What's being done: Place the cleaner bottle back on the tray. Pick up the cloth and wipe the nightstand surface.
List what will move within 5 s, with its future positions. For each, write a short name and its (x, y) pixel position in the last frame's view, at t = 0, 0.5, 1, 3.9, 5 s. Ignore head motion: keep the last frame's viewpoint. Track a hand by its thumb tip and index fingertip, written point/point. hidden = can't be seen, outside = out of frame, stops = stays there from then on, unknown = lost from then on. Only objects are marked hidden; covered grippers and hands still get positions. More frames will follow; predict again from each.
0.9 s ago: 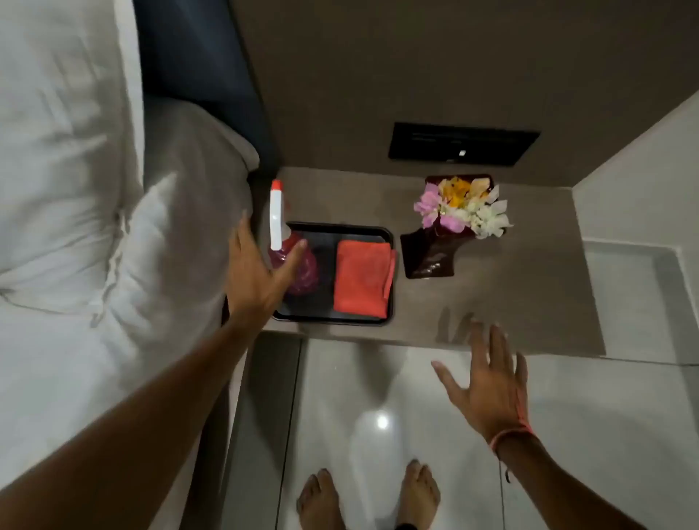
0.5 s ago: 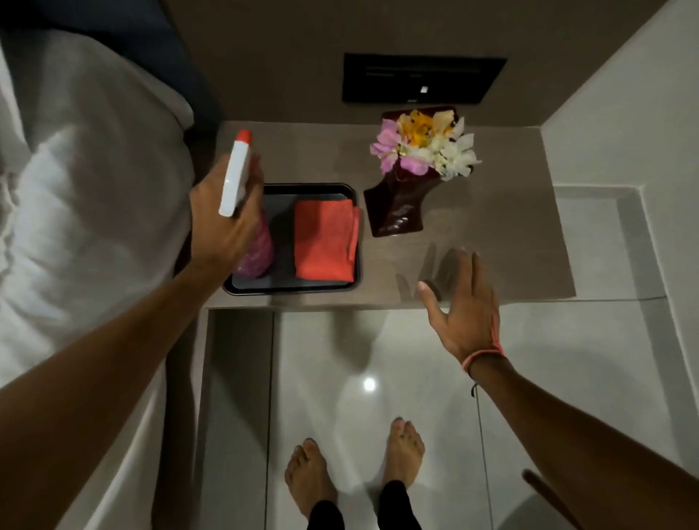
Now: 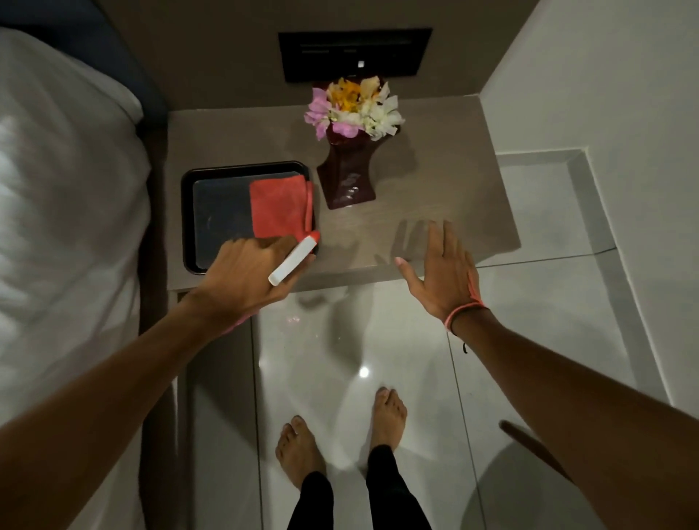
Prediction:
pink spray bottle: (265, 286) (222, 252) (192, 188) (185, 188) (185, 188)
red folded cloth: (281, 208) (281, 208) (281, 208) (353, 180) (363, 218)
left hand: (309, 257)/(292, 247) (255, 196)/(239, 198) (183, 125)/(181, 145) (375, 79)/(378, 41) (377, 95)/(382, 49)
right hand: (398, 261)/(433, 225) (379, 289)/(410, 252) (296, 257)/(316, 216) (324, 199)/(346, 164) (340, 231)/(353, 193)

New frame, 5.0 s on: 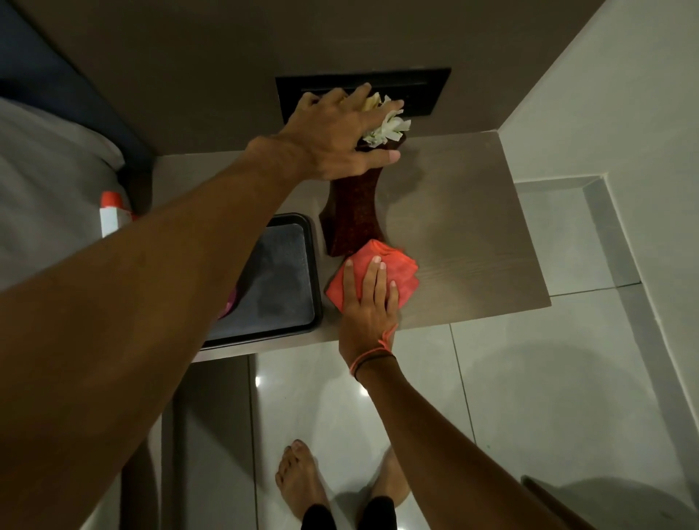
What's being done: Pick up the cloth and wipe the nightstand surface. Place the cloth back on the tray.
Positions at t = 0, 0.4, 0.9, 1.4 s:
red folded cloth: (372, 275) (377, 282) (353, 364) (288, 292)
left hand: (393, 158)/(397, 101) (397, 169)/(399, 110) (396, 214)/(388, 141) (268, 293)/(257, 275)
right hand: (347, 293)/(361, 251) (372, 317)/(350, 292) (379, 361)/(354, 329) (297, 278)/(302, 266)

